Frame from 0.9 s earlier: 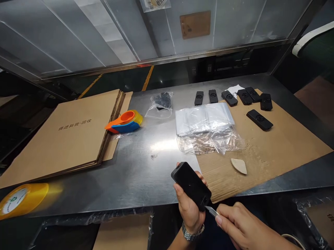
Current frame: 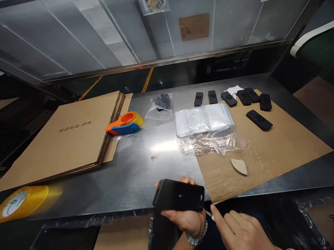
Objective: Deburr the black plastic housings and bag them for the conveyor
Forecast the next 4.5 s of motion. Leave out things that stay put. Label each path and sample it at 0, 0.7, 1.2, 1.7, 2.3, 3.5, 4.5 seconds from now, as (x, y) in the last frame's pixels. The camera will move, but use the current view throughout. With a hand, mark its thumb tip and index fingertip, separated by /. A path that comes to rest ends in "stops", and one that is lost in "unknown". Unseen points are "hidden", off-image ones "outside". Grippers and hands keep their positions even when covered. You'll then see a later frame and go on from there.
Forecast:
black plastic housing: (179, 196) (187, 186) (190, 188) (190, 189) (194, 188) (219, 203) (219, 206)
slim metal deburring knife: (216, 221) (224, 196) (230, 206) (231, 205) (231, 204) (226, 189) (231, 184)
left hand: (162, 211)/(159, 184) (172, 183)/(188, 174) (174, 181)/(193, 175) (175, 185)/(183, 169) (179, 178)/(197, 174) (209, 182)/(227, 195) (209, 186)/(226, 194)
right hand: (226, 221)/(213, 207) (233, 200)/(217, 185) (230, 212)/(217, 196) (235, 209)/(219, 195) (233, 206)/(224, 205) (216, 193)/(221, 196) (221, 183)/(223, 186)

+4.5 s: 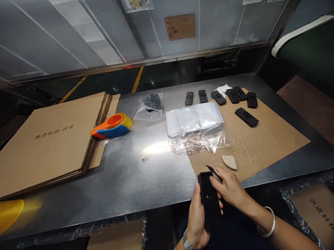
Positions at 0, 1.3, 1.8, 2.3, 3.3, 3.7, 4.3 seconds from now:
black plastic housing: (210, 201) (208, 196) (208, 197) (211, 198) (207, 192) (206, 166) (212, 169)
slim metal deburring knife: (220, 179) (219, 189) (219, 191) (219, 190) (232, 170) (253, 146) (255, 144)
left hand: (200, 183)/(216, 189) (199, 189)/(193, 175) (202, 191)/(194, 177) (204, 191)/(197, 178) (205, 188)/(193, 174) (217, 173)/(224, 164) (209, 161)/(212, 154)
right hand: (211, 179)/(213, 182) (218, 190)/(209, 184) (216, 192)/(213, 195) (217, 189)/(212, 191) (230, 170)/(225, 165) (248, 147)/(245, 142) (212, 140)/(213, 138)

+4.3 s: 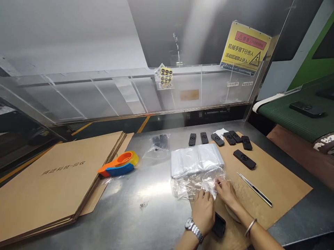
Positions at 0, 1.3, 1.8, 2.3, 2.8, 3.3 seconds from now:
black plastic housing: (215, 222) (215, 222) (215, 222) (210, 220) (212, 236) (211, 232)
small clear plastic bag: (209, 189) (215, 194) (212, 192) (185, 192) (199, 207) (199, 211)
left hand: (212, 209)/(215, 200) (216, 197)/(215, 204) (207, 198)/(212, 194) (183, 200)/(185, 194) (194, 209)/(198, 208) (195, 226)/(198, 217)
right hand: (214, 183)/(215, 181) (217, 198)/(219, 206) (221, 203)/(214, 202) (221, 222)/(218, 222) (221, 233)/(222, 244) (220, 230)/(221, 241)

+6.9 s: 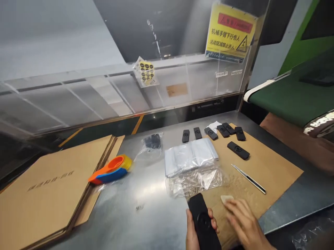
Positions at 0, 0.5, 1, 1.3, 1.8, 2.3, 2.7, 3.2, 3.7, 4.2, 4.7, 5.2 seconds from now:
black plastic housing: (204, 222) outside outside outside outside outside outside outside (192, 242) (183, 243) (180, 244) (177, 247)
slim metal deburring knife: (249, 178) (249, 178) (249, 178) (249, 178) (249, 178) (249, 178) (249, 178) (249, 178) (250, 191) outside stops
beige wedge-shaped pad: (228, 202) (227, 221) outside outside (228, 244) outside (224, 218) (230, 199) stops
left hand: (191, 208)/(209, 209) (193, 240)/(216, 235) outside outside outside outside (186, 235)/(203, 232) (194, 239)/(196, 225) (175, 226)/(190, 218) (162, 232)/(170, 211) (157, 235)/(166, 212) (153, 243)/(161, 216)
right hand: (227, 219)/(220, 207) (231, 230)/(222, 209) outside/(205, 246) outside/(206, 248) outside/(222, 234) outside (225, 220)/(219, 208) (239, 188)/(237, 179) (245, 186)/(243, 181) outside outside outside

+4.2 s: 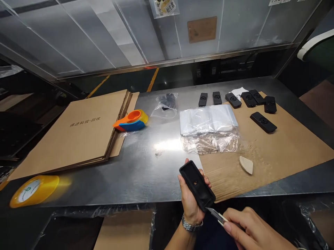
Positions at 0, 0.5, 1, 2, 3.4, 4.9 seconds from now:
black plastic housing: (197, 185) (194, 185) (192, 186) (179, 195) (189, 187) (193, 188)
slim metal deburring knife: (225, 222) (223, 220) (222, 220) (214, 217) (229, 198) (231, 204)
left hand: (182, 174)/(188, 161) (178, 175)/(184, 160) (175, 179)/(180, 163) (157, 207)/(158, 179) (175, 175)/(181, 163) (180, 173)/(186, 162)
right hand: (224, 225)/(231, 241) (223, 224)/(228, 241) (221, 224)/(231, 242) (219, 242)/(215, 210) (236, 207)/(221, 191) (231, 208)/(231, 212)

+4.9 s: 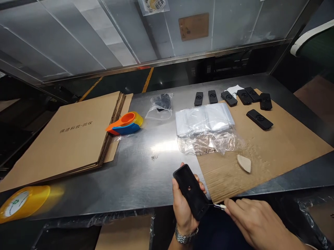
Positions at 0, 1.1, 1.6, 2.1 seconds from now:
black plastic housing: (191, 192) (192, 187) (207, 193) (219, 209)
slim metal deburring knife: (229, 209) (230, 224) (222, 200) (221, 197)
left hand: (177, 177)/(183, 165) (176, 177)/(182, 162) (197, 174)/(214, 183) (211, 181)/(226, 198)
right hand: (230, 210)/(230, 214) (221, 206)/(222, 230) (217, 207)/(224, 211) (215, 201)/(223, 204)

